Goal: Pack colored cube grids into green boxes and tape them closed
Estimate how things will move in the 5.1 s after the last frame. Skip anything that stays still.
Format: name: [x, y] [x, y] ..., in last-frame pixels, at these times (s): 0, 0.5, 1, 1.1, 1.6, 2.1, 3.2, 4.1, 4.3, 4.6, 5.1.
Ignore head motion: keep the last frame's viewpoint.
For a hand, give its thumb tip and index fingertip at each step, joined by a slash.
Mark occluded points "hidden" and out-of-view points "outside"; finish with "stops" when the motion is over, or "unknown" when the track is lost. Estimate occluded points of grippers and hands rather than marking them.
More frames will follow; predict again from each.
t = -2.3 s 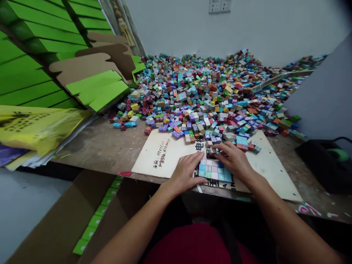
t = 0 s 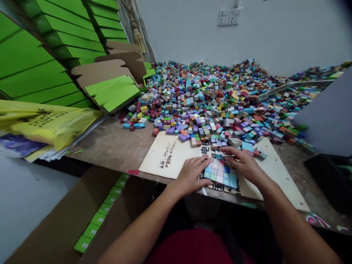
pastel cube grid: [221, 173] [213, 168] [204, 162] [206, 160] [206, 158] [207, 162] [209, 164] [208, 167] stops
blue and red cube block: [247, 148] [247, 148] [247, 148] [247, 148] [247, 148] [247, 148] [243, 170] [222, 183] [222, 183] [225, 183] [221, 184]
left hand: [215, 187]/[213, 159] [204, 170]/[209, 154] [224, 180]/[211, 151] [224, 178]/[209, 149] [216, 173]/[207, 148] [215, 178]/[210, 152] [218, 183]/[213, 155] [216, 184]/[215, 161] [215, 180]/[215, 164] [215, 180]/[214, 163] [212, 180]/[216, 176]
right hand: [227, 158]/[221, 152] [226, 185]/[223, 169] [230, 167]/[229, 162] [230, 163]/[228, 158] [217, 155]/[212, 150] [215, 166]/[210, 157] [241, 176]/[237, 160] [223, 192]/[220, 179] [223, 192]/[221, 181] stops

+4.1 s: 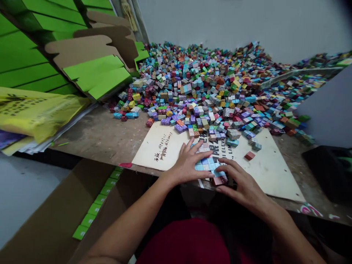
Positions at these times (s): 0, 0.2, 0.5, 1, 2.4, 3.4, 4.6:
left hand: [213, 177]/[213, 153] [213, 172]/[212, 156] [212, 173]/[212, 156] [209, 173]/[213, 168] [212, 183]/[213, 154] [212, 182]/[213, 154] [215, 181]/[216, 161]
right hand: [220, 185]/[217, 172] [220, 185]/[218, 174] [223, 186]/[219, 175] [221, 186]/[217, 176] [215, 158]/[214, 147] [228, 152]/[225, 150] [237, 137]/[237, 138]

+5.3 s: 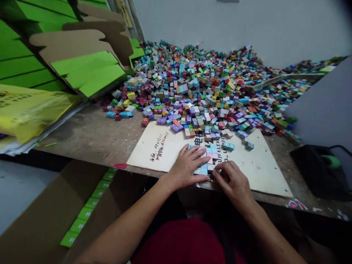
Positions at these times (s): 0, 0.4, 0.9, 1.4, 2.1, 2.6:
small teal cube pair: [228, 147] [228, 147] [228, 147] [228, 147] [228, 147] [217, 150]
small pale pink cube: [211, 168] [212, 176] hidden hidden hidden hidden
left hand: [210, 182]/[212, 159] [210, 181]/[212, 160] [212, 182]/[215, 157] [216, 180]/[214, 156] [216, 179]/[218, 165] [215, 178]/[218, 165]
right hand: [216, 174]/[216, 172] [215, 180]/[212, 173] [220, 159]/[216, 147] [220, 176]/[213, 159] [228, 166]/[226, 159] [219, 152]/[217, 144]

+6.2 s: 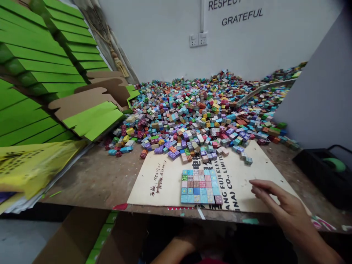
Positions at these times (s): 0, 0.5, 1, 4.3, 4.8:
left hand: [211, 240]/[210, 237] [212, 234]/[212, 226] [210, 238]/[211, 230] unknown
right hand: [256, 192]/[251, 185] [250, 197]/[245, 190] [250, 199]/[244, 190] unknown

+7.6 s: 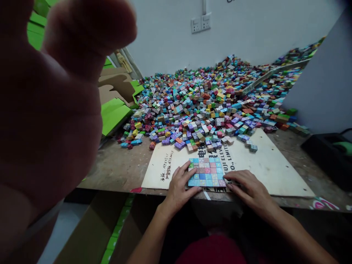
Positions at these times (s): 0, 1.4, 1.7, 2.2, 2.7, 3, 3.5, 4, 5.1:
right hand: [232, 184]/[225, 178] [230, 187]/[223, 178] [229, 187]/[223, 178] [230, 187]/[223, 178] [228, 187]/[222, 178] [227, 185]/[221, 176] stops

